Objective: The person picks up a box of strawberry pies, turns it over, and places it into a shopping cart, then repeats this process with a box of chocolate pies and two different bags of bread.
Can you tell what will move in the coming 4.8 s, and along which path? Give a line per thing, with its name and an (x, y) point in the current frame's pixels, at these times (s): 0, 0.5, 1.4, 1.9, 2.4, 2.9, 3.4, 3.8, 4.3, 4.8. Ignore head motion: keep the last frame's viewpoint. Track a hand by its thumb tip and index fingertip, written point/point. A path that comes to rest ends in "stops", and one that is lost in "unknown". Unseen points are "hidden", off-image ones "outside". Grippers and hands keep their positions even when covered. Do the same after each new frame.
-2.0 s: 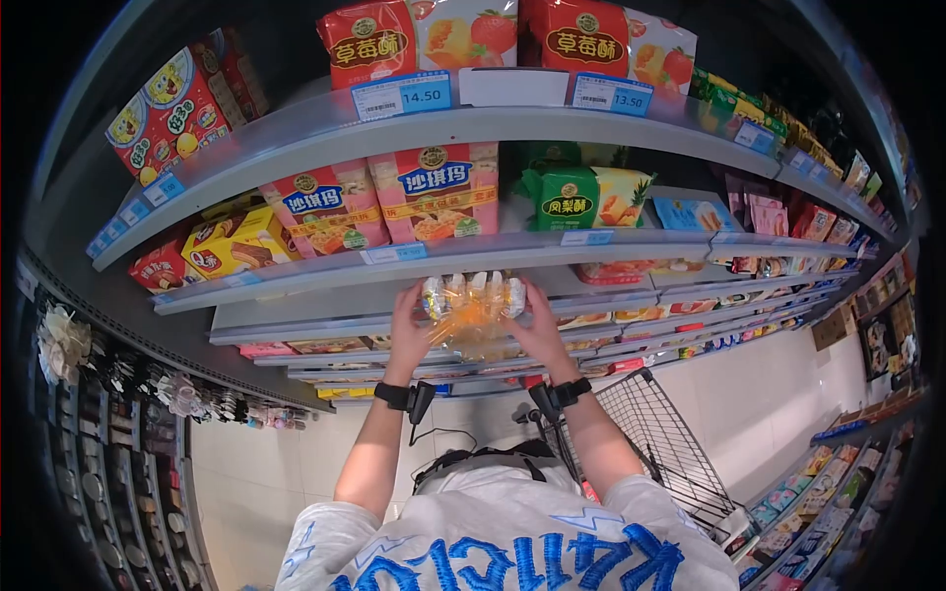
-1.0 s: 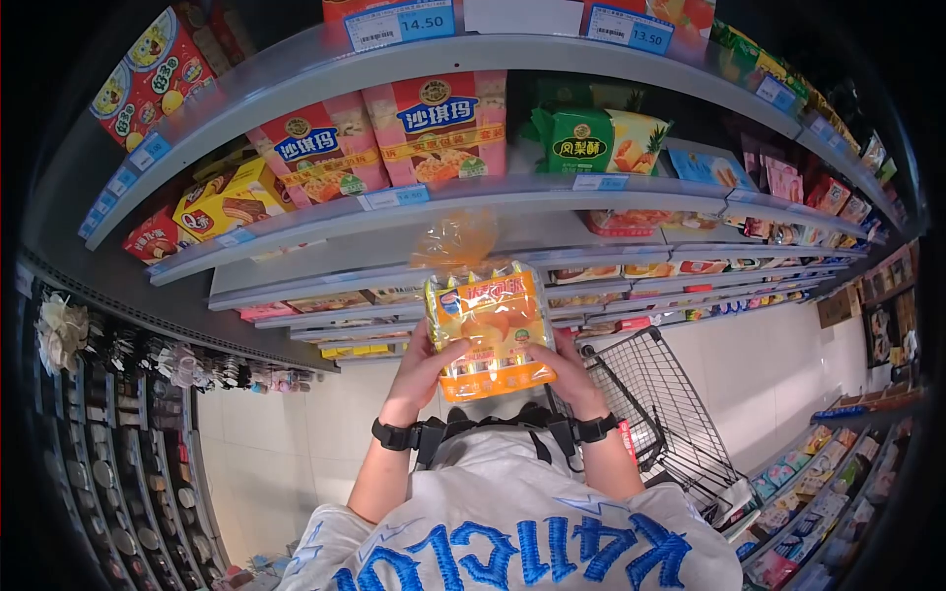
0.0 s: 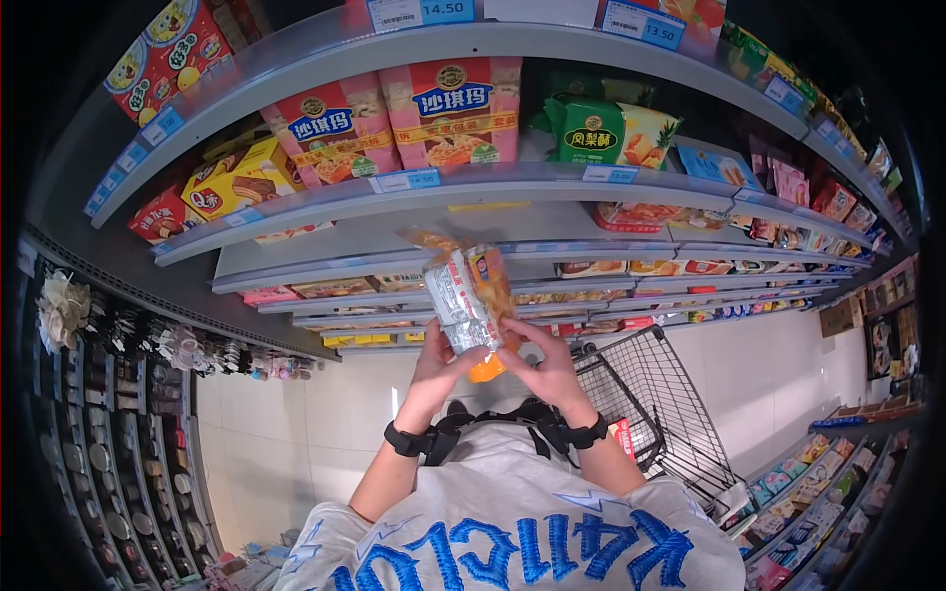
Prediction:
orange bag of bread: (473, 304) (492, 317) (491, 318) (491, 305) (473, 319) (488, 333) (485, 334) (484, 327) (481, 341) (479, 335)
left hand: (482, 350)/(461, 313) (463, 367)/(465, 323) (445, 326)/(419, 303) (471, 337)/(452, 305) (455, 338)/(446, 311) (454, 338)/(449, 314) (454, 340)/(451, 320) (456, 356)/(440, 311) (453, 366)/(432, 314) (422, 336)/(412, 318)
right hand: (501, 357)/(507, 322) (543, 329)/(529, 322) (528, 339)/(530, 309) (507, 350)/(524, 308) (519, 331)/(527, 301) (534, 334)/(528, 319) (527, 337)/(523, 320) (531, 345)/(527, 310) (532, 359)/(534, 312) (530, 347)/(541, 302)

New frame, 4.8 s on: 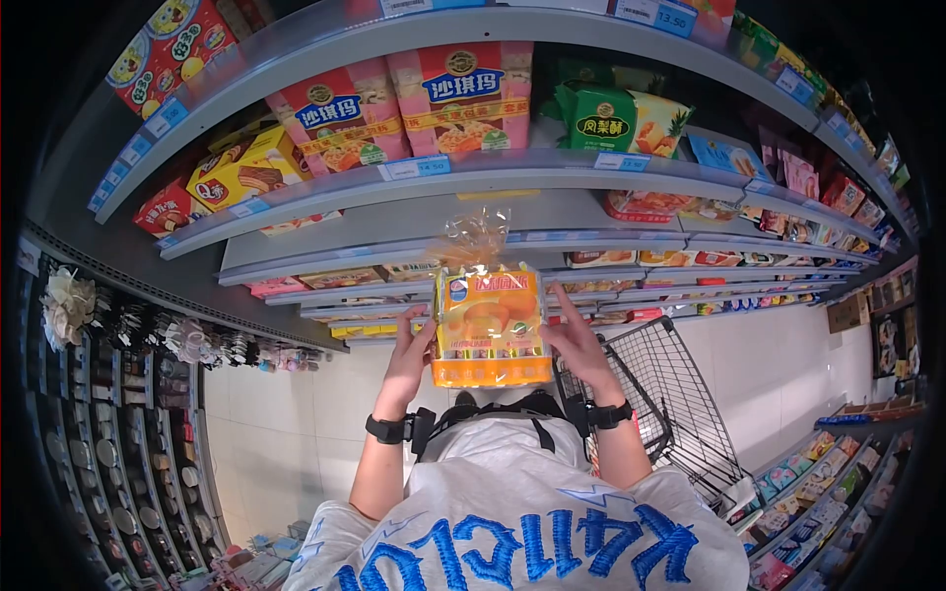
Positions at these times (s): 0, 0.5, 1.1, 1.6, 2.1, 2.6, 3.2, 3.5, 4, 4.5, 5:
orange bag of bread: (489, 324) (488, 308) (465, 319) (504, 343) (610, 376) (679, 415) (677, 442) (668, 442) (672, 442) (680, 448) (680, 456)
left hand: (431, 325)/(422, 307) (411, 331)/(435, 324) (394, 314)/(409, 302) (463, 331)/(461, 307) (577, 366)/(574, 339) (673, 400)/(670, 380) (676, 428)/(662, 424) (669, 427)/(657, 430) (665, 436)/(659, 427) (679, 431)/(693, 425) (662, 450)/(663, 447)
right hand: (541, 336)/(553, 291) (561, 305)/(535, 322) (519, 327)/(524, 298) (541, 378)/(556, 342) (637, 399)/(639, 381) (690, 433)/(678, 424) (682, 455)/(671, 455) (673, 458)/(660, 462) stops

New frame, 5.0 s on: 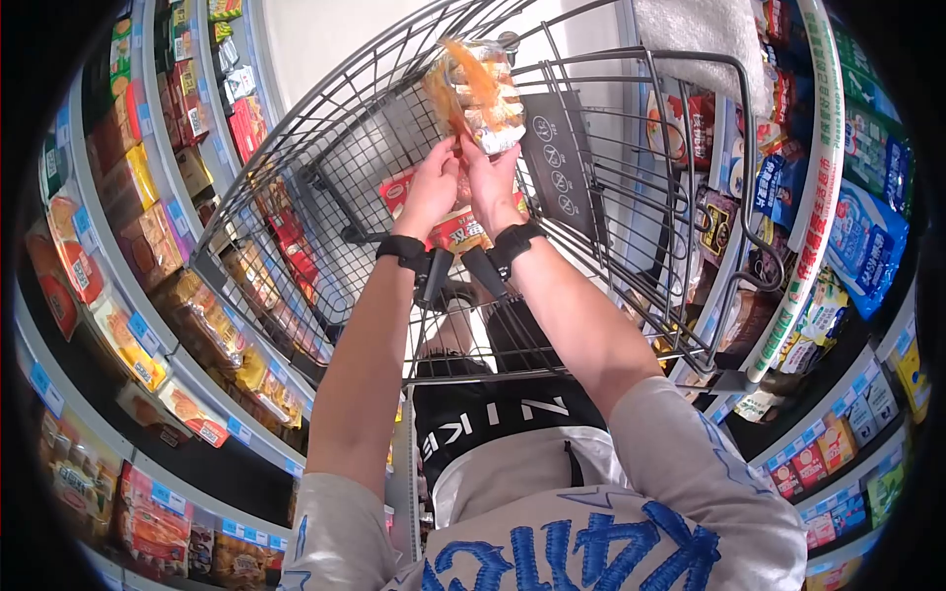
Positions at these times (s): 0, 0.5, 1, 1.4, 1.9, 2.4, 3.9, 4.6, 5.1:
wire shopping cart: (495, 195) (495, 195) (495, 195) (495, 195) (495, 195) (427, 207) outside (160, 342) (245, 526)
left hand: (454, 158)/(452, 139) (461, 164)/(461, 142) (415, 182)/(414, 165) (375, 296)/(372, 277) (364, 486)/(349, 472) (400, 531)/(383, 519) (449, 500)/(452, 483) (413, 493)/(439, 491) (436, 478)/(459, 477)
right hand: (464, 136)/(492, 131) (465, 143)/(494, 133) (457, 173)/(480, 161) (423, 303)/(428, 272) (456, 414)/(445, 388) (472, 400)/(481, 365) (405, 139)/(445, 90) (306, 359)/(293, 318) (379, 489)/(373, 465)

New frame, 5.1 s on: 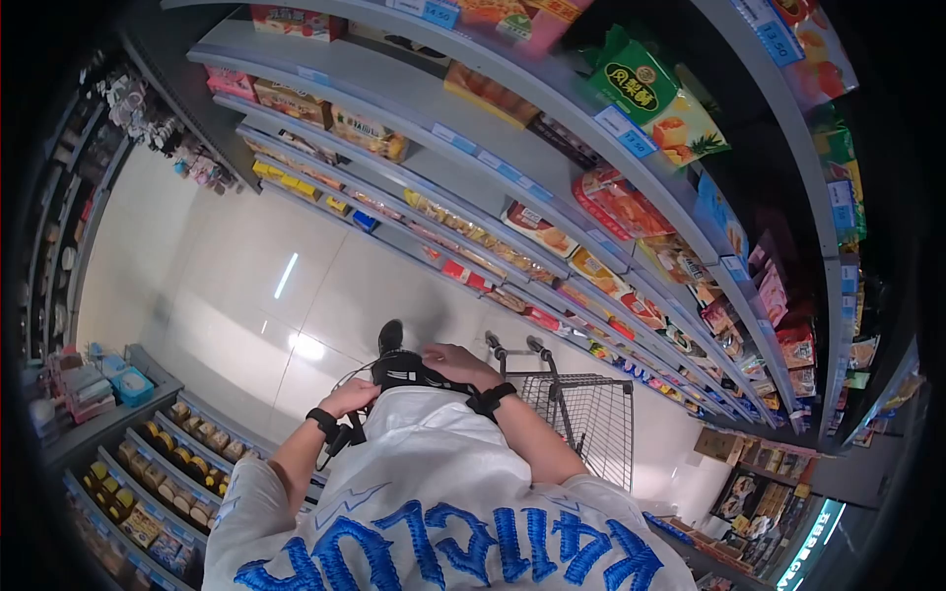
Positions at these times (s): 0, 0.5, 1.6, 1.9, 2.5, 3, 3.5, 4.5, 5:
white-edged smartphone: hidden hidden hidden (379, 388) (368, 374) (370, 360) (370, 352) (373, 343) (381, 350)
left hand: (382, 388)/(372, 406) (389, 386)/(395, 377) (377, 392)/(379, 386) (370, 392)/(369, 386) (359, 383)/(357, 376) (358, 367)/(355, 362) (361, 358)/(358, 353) (363, 349)/(361, 344) (372, 356)/(370, 350)
right hand: (426, 361)/(427, 352) (424, 383)/(420, 379) (398, 406)/(391, 402) (393, 399)/(406, 393) (375, 384)/(395, 374) (384, 401)/(391, 391) (379, 405)/(397, 391) (385, 404)/(395, 384) (393, 407)/(400, 401)

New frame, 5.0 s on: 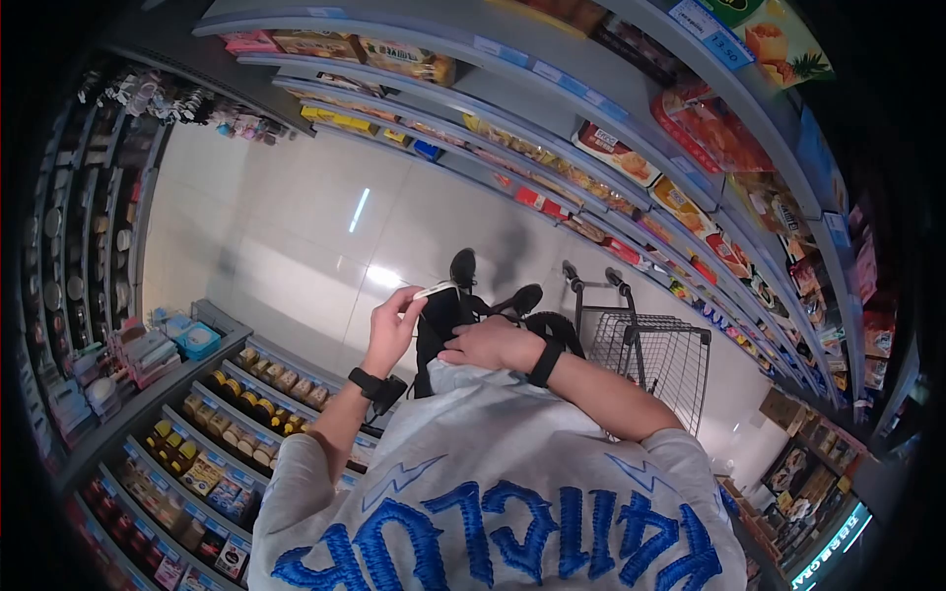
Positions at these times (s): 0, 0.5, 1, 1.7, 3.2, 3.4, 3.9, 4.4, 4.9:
red bag of bread: (708, 130) (708, 130) (708, 130) (708, 130) (698, 181) (716, 203) (709, 232) (665, 263) (673, 272)
left hand: (423, 300)/(421, 292) (415, 308)/(412, 300) (422, 323)/(420, 314) (434, 305)/(437, 290) (697, 160)/(711, 131) (716, 186)/(733, 151) (712, 213)/(702, 184) (657, 278)/(652, 226) (674, 296)/(662, 229)
right hand: (445, 357)/(456, 347) (448, 366)/(450, 356) (448, 354)/(466, 344) (474, 309)/(480, 298) (737, 223)/(767, 205) (750, 248)/(781, 226) (747, 306)/(775, 261) (704, 315)/(713, 283) (699, 331)/(701, 291)

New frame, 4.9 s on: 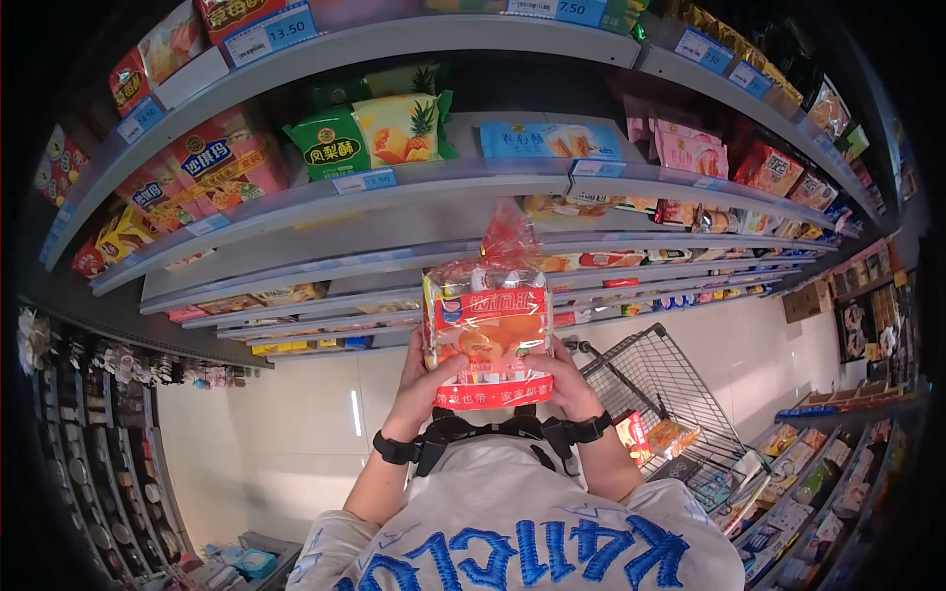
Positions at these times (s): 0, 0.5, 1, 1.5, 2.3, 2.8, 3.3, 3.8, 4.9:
red bag of bread: (489, 334) (517, 306) (498, 331) (523, 331) (491, 328) (511, 348) (506, 349) (521, 359) (501, 337)
left hand: (462, 358)/(440, 320) (530, 375)/(502, 332) (483, 364)/(476, 333) (481, 357)/(466, 330) (499, 368)/(476, 337) (482, 395)/(489, 348) (485, 360)/(469, 334) (493, 376)/(466, 328) (432, 347)/(441, 342)
right hand: (527, 360)/(519, 330) (545, 352)/(550, 302) (561, 339)/(570, 300) (564, 347)/(555, 316) (536, 375)/(530, 335) (564, 347)/(541, 329) (551, 351)/(542, 325) (560, 361)/(570, 306) (569, 340)/(560, 321)

